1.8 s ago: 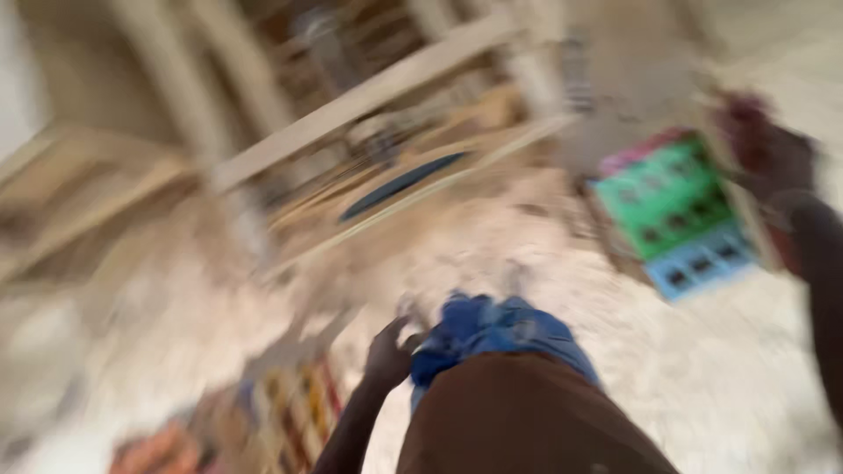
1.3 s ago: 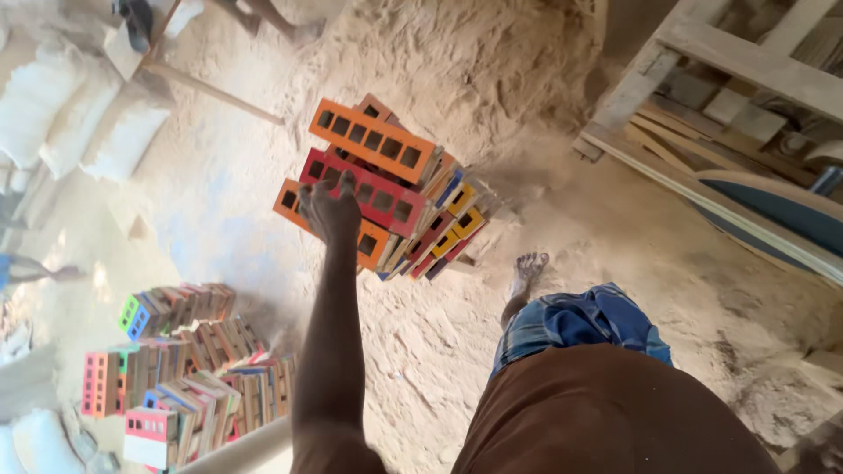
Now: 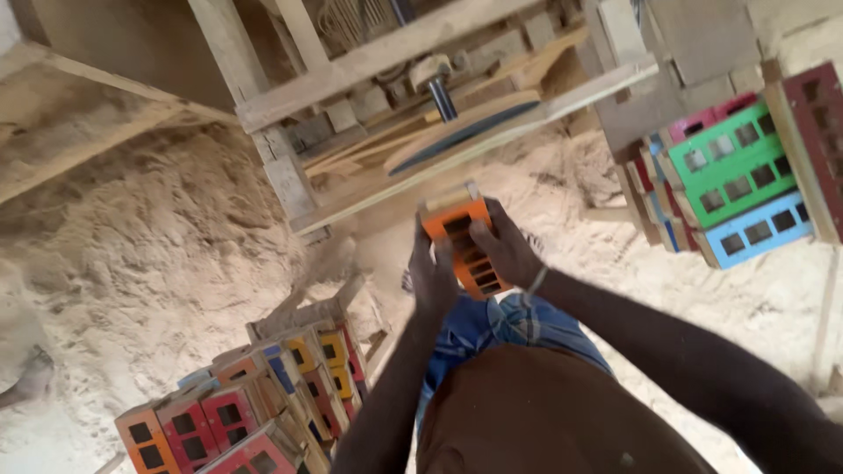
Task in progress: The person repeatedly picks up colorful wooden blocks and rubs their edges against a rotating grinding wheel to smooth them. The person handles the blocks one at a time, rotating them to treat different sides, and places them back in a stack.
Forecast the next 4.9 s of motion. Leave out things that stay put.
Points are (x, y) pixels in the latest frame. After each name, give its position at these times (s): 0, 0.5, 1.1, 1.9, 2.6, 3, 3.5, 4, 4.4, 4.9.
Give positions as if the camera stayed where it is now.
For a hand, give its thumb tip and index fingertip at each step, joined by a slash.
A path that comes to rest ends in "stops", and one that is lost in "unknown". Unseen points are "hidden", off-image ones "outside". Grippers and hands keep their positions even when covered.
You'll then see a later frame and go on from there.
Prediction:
orange wooden block with square holes: (466, 246) (450, 238) (523, 209) (443, 221) (398, 195) (469, 163) (537, 128) (529, 193) (421, 192) (421, 183)
left hand: (445, 243)/(417, 218) (415, 190)/(414, 187) (491, 156)/(484, 159) (382, 262)/(338, 255) (328, 236)/(336, 231) (397, 204)/(402, 201) (464, 163)/(461, 174) (442, 253)/(412, 227) (350, 227)/(353, 222) (355, 216)/(357, 212)
right hand: (477, 223)/(467, 208) (431, 167)/(433, 196) (507, 126)/(499, 159) (506, 175)/(496, 168) (474, 145)/(458, 165) (552, 111)/(533, 124) (622, 73)/(598, 87) (636, 155)/(604, 139) (497, 144)/(494, 144) (483, 133)/(478, 144)

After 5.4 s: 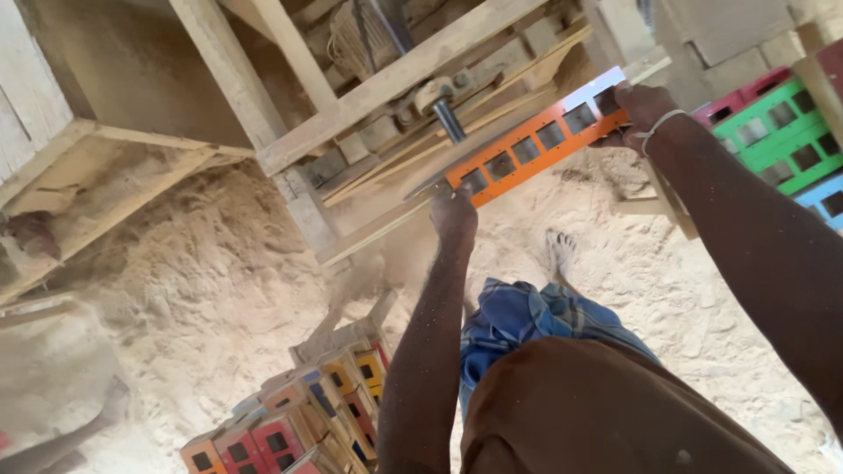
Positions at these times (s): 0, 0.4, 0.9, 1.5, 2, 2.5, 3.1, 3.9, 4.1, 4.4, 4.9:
orange wooden block with square holes: (537, 138) (568, 188) (520, 240) (479, 252) (544, 216) (516, 219) (395, 228) (549, 137) (552, 143) (535, 209) (451, 217)
left hand: (464, 177)/(456, 174) (486, 263)/(449, 234) (500, 261)/(498, 246) (440, 210)/(441, 210) (505, 168)/(502, 171) (483, 246)/(469, 222) (333, 275)/(341, 269) (476, 181)/(479, 184) (475, 197)/(471, 192) (459, 262)/(421, 237) (392, 269)/(363, 258)
right hand: (611, 75)/(598, 84) (678, 152)/(648, 128) (544, 254)/(531, 211) (451, 185)/(462, 206) (516, 140)/(512, 169) (536, 226)/(538, 187) (463, 183)/(449, 192) (631, 69)/(605, 85) (649, 91)/(624, 88) (636, 179)/(620, 153) (524, 176)/(521, 151)

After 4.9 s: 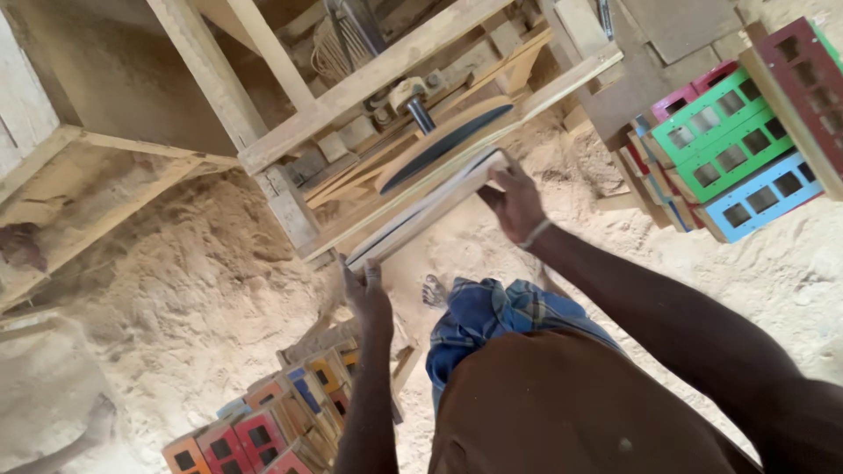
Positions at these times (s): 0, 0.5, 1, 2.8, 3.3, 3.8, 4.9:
orange wooden block with square holes: (427, 211) (383, 192) (508, 104) hidden (803, 128) (763, 124) (691, 121)
red wooden block with square holes: outside outside outside outside hidden hidden (426, 243)
left hand: (371, 262)/(344, 254) (333, 243)/(342, 242) (448, 166)/(446, 167) (269, 436)/(255, 461) unknown
right hand: (494, 168)/(491, 146) (454, 156)/(456, 148) (584, 65)/(576, 68) unknown

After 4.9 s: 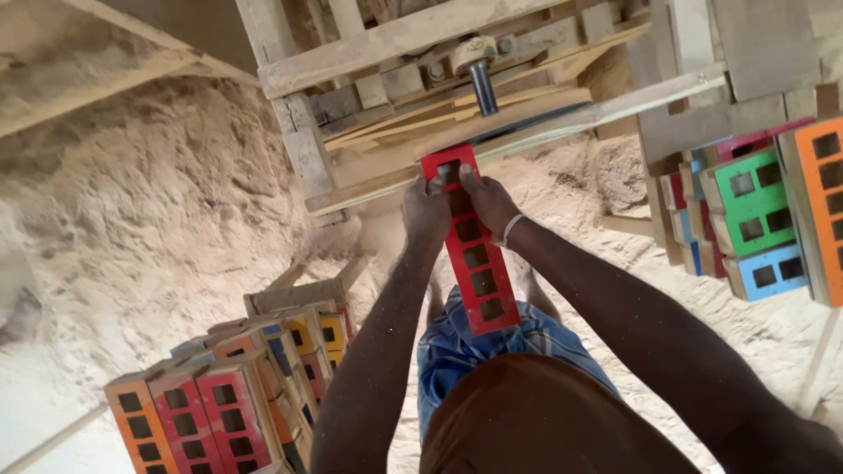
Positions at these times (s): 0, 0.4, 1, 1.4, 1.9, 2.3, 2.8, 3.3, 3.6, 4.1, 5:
red wooden block with square holes: (469, 238) (498, 228) (565, 209) (476, 218) (391, 193) (432, 181) (525, 151) (601, 151) (583, 217) (450, 197) (575, 129)
left hand: (439, 176)/(439, 180) (469, 169)/(466, 168) (537, 149)/(527, 146) (399, 246)/(360, 226) (311, 218)/(320, 211) (347, 210)/(355, 205) (434, 182)/(438, 175) (478, 192)/(469, 170) (455, 235)/(440, 213) (364, 229)/(366, 224) (484, 155)/(484, 150)
right hand: (463, 159)/(453, 187) (489, 147)/(476, 174) (561, 140)/(542, 148) (552, 179)/(537, 170) (475, 154)/(455, 168) (520, 135)/(495, 154) (618, 106)/(590, 114) (685, 147)/(670, 108) (670, 225)/(668, 168) (538, 159)/(523, 150) (662, 84)/(666, 83)

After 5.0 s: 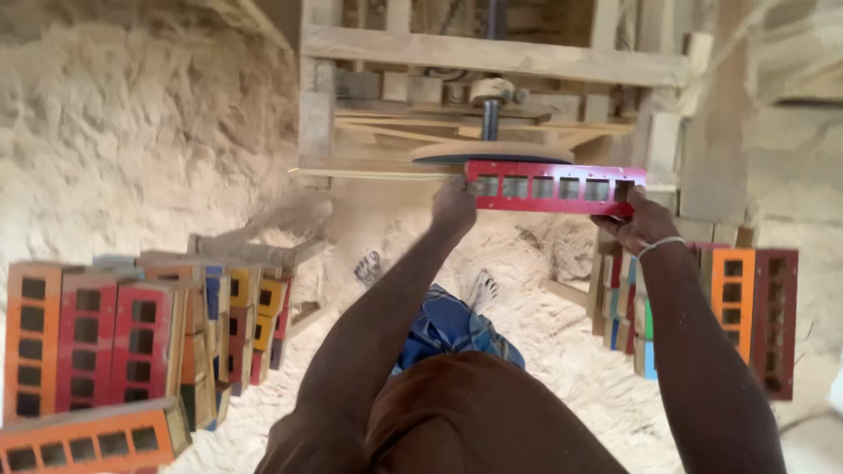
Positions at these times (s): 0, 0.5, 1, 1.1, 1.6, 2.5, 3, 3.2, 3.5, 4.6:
red wooden block with square holes: (555, 188) (450, 252) (486, 254) (505, 255) (535, 252) (404, 185) (540, 194) (515, 192) (411, 186) (547, 244)
left hand: (473, 183)/(474, 180) (435, 198)/(437, 196) (477, 193)/(471, 198) (495, 193)/(490, 200) (506, 248)/(505, 218) (323, 187)/(332, 187) (449, 196)/(453, 197) (425, 190)/(429, 192) (330, 184)/(337, 183) (447, 240)/(442, 207)
right hand: (629, 180)/(633, 182) (467, 195)/(456, 202) (502, 182)/(485, 196) (523, 185)/(504, 197) (552, 258)/(570, 223) (490, 183)/(472, 183) (600, 201)/(600, 191) (581, 187)/(571, 180) (501, 182)/(484, 189) (632, 274)/(626, 249)

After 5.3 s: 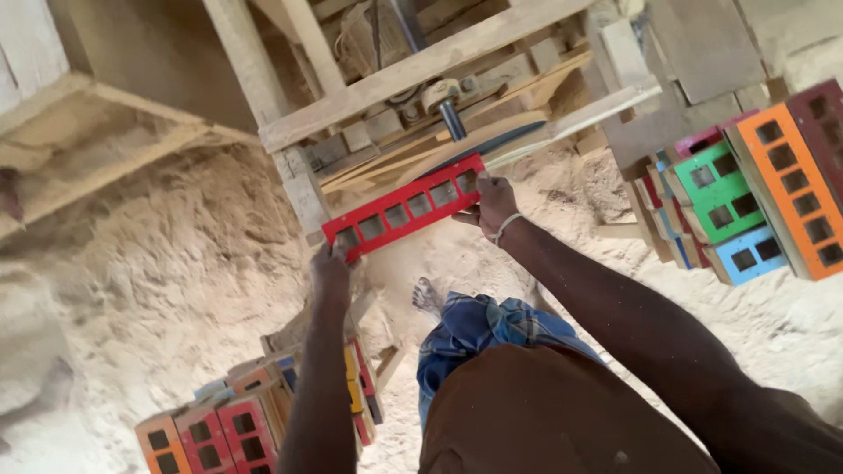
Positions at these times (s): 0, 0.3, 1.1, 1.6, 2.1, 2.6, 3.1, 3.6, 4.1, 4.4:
red wooden block with square holes: (406, 208) (421, 203) (547, 138) (518, 181) (395, 200) (490, 160) (579, 129) (712, 179) hidden hidden
left hand: (342, 236)/(348, 230) (356, 220)/(365, 218) (471, 171)/(466, 167) (443, 227)/(410, 211) (319, 231)/(333, 227) (412, 208)/(399, 197) (500, 191)/(480, 171) (507, 301)/(488, 271) outside (287, 408)/(224, 450)
right hand: (480, 165)/(469, 175) (481, 156)/(472, 162) (618, 95)/(606, 96) (626, 135)/(595, 140) (469, 163)/(464, 164) (559, 122)/(551, 121) (663, 89)/(658, 83) (694, 216)/(737, 180) unknown

